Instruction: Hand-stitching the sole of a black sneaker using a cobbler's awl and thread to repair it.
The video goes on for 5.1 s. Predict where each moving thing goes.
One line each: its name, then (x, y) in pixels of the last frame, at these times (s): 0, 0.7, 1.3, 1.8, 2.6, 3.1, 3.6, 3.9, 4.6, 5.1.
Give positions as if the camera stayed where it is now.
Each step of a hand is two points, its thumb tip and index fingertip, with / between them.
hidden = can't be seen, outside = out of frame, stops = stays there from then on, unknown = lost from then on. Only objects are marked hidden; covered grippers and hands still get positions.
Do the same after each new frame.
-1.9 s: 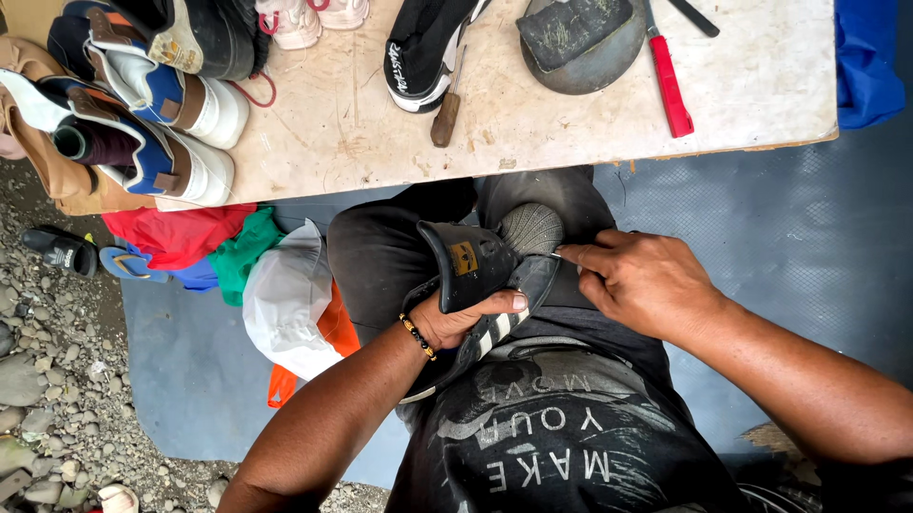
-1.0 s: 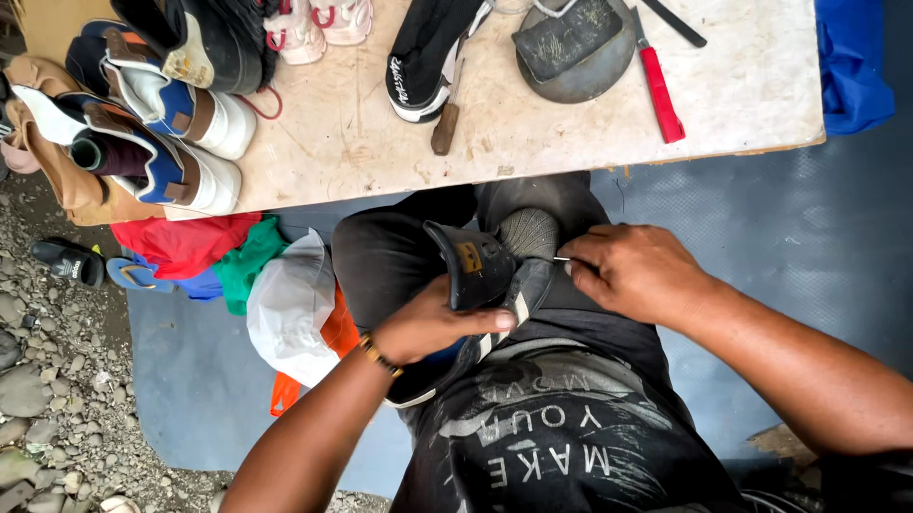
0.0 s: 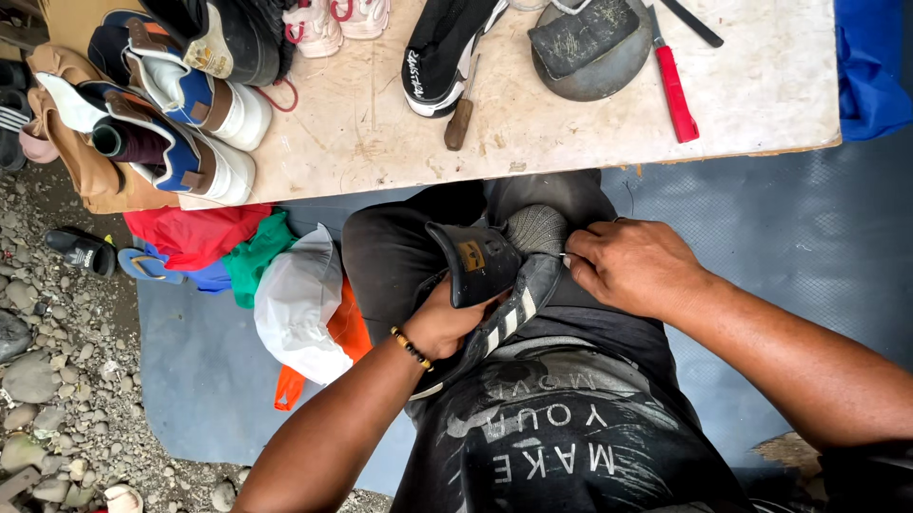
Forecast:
cobbler's stitching awl: (572, 256) (598, 248) (581, 250) (598, 254) (597, 258) (597, 261) (840, 286) (610, 260) (579, 244) (585, 245)
thin dark stitching thread: (631, 200) hidden hidden (637, 203) (638, 204) (638, 206) (699, 228) (637, 200) (630, 205) (629, 205)
left hand: (509, 282)/(518, 284) (519, 307)/(523, 301) (458, 326)/(467, 329) (426, 340)/(438, 326) (435, 340)/(444, 325) (436, 341)/(445, 325) (419, 334)/(403, 348) (427, 340)/(423, 359) (459, 341)/(441, 349) (430, 366)/(406, 394)
right hand: (567, 261)/(583, 261) (566, 270)/(600, 257) (541, 284)/(583, 267) (603, 267)/(595, 251) (599, 267)/(588, 252) (602, 269)/(590, 256) (837, 270)/(806, 270) (604, 265)/(597, 228) (537, 280)/(586, 258) (549, 278)/(583, 258)

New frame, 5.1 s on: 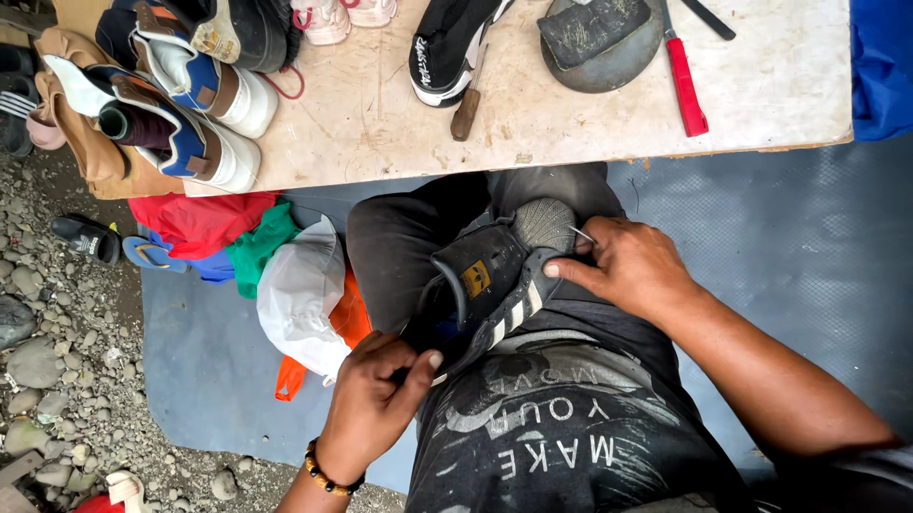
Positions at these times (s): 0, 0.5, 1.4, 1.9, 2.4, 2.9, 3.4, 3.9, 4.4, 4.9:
cobbler's stitching awl: (589, 238) (615, 239) (590, 254) (582, 251) (572, 253) (585, 253) (579, 252) (571, 247) (598, 245) (597, 245)
thin dark stitching thread: (635, 195) hidden hidden hidden hidden (638, 194) (638, 196) (633, 188) (629, 190) (606, 232)
left hand: (432, 354)/(407, 382) (526, 308)/(515, 291) (542, 278)/(538, 265) (543, 286)/(539, 270) (555, 292)/(528, 282) (491, 311)/(473, 285) (446, 341)/(453, 334) (538, 251)/(541, 255) (535, 270)/(533, 284) (538, 273)/(525, 293)
right hand: (552, 270)/(587, 251) (622, 260)/(601, 229) (596, 262)/(573, 239) (597, 263)/(576, 245) (581, 263)/(584, 262) (582, 260)/(585, 251) (582, 259)/(592, 254) (570, 253)/(590, 254) (573, 253)/(618, 247) (634, 234)/(635, 245)

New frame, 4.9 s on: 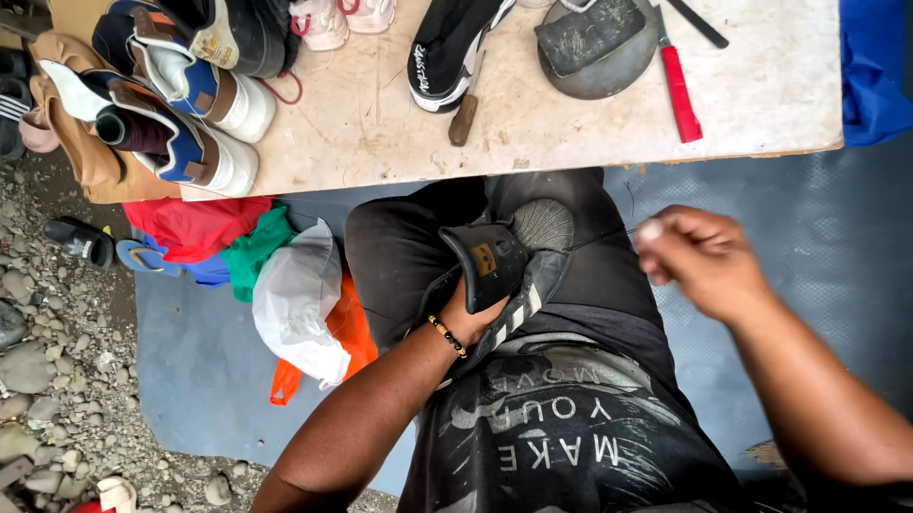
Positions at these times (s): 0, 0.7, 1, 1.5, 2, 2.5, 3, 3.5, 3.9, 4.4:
cobbler's stitching awl: (597, 249) (595, 249) (597, 257) (601, 249) (597, 256) (598, 258) (596, 250) (594, 242) (575, 231) (639, 224)
thin dark stitching thread: (606, 237) (638, 198) (638, 200) (637, 200) (636, 200) (637, 200) (707, 161) (661, 226) (632, 199) hidden
left hand: (539, 277)/(526, 297) (420, 336)/(432, 324) (424, 339)/(436, 325) (427, 341)/(438, 327) (427, 340)/(437, 326) (426, 341)/(435, 325) (418, 331)/(417, 347) (477, 332)/(467, 325) (465, 352)/(431, 383) (454, 330)/(457, 341)
right hand: (634, 238)/(635, 249) (600, 259)/(594, 245) (603, 265)/(592, 251) (601, 259)/(593, 244) (601, 265)/(589, 250) (606, 266)/(594, 253) (645, 256)/(629, 202) (564, 264)/(595, 248) (538, 272)/(585, 254) (607, 241)/(609, 218)

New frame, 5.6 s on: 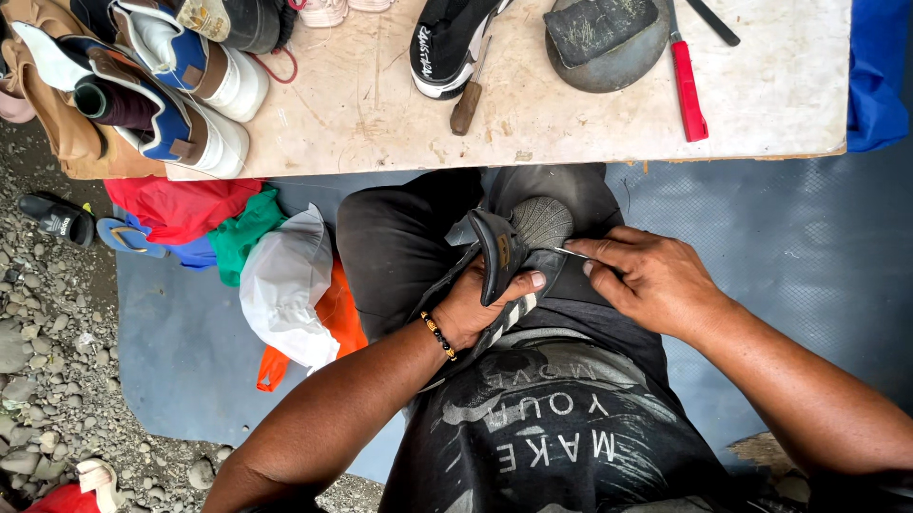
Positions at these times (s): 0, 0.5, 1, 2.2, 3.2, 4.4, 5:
cobbler's stitching awl: (582, 256) (573, 254) (575, 251) (562, 255) (571, 250) (557, 257) (576, 244)
left hand: (546, 277)/(541, 254) (545, 281)/(536, 261) (550, 285)/(541, 264) (539, 283)/(529, 267) (448, 331)/(456, 331) (529, 292)/(532, 300) (406, 359)/(430, 356)
right hand: (591, 265)/(573, 247) (592, 271)/(574, 254) (590, 258)/(567, 246) (568, 263)/(575, 262) (573, 257)/(586, 250) (562, 265)/(567, 260) (548, 275)/(580, 259)

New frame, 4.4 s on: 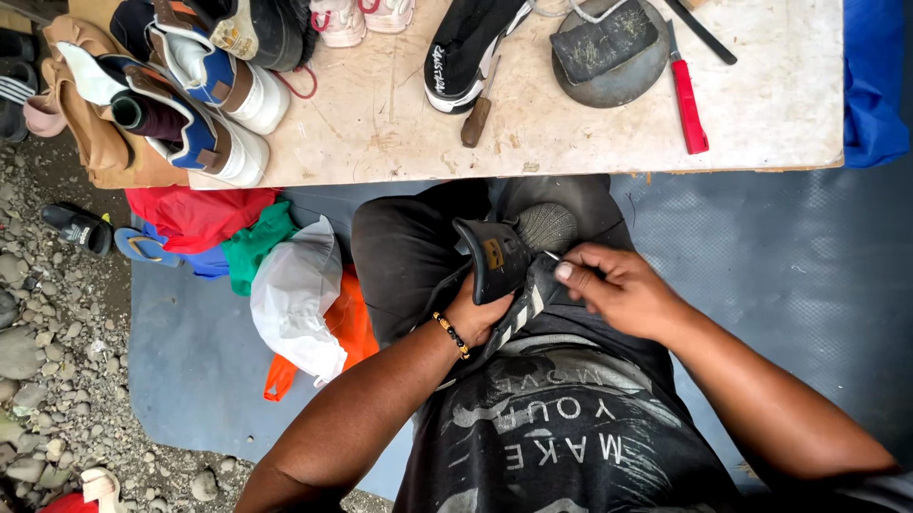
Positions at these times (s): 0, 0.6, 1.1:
cobbler's stitching awl: (562, 262) (581, 251) (597, 256)
left hand: (535, 297)/(538, 305) (415, 359)/(439, 357) (436, 336)/(446, 327)
right hand: (567, 269)/(572, 265) (553, 280)/(584, 266) (601, 266)/(590, 249)

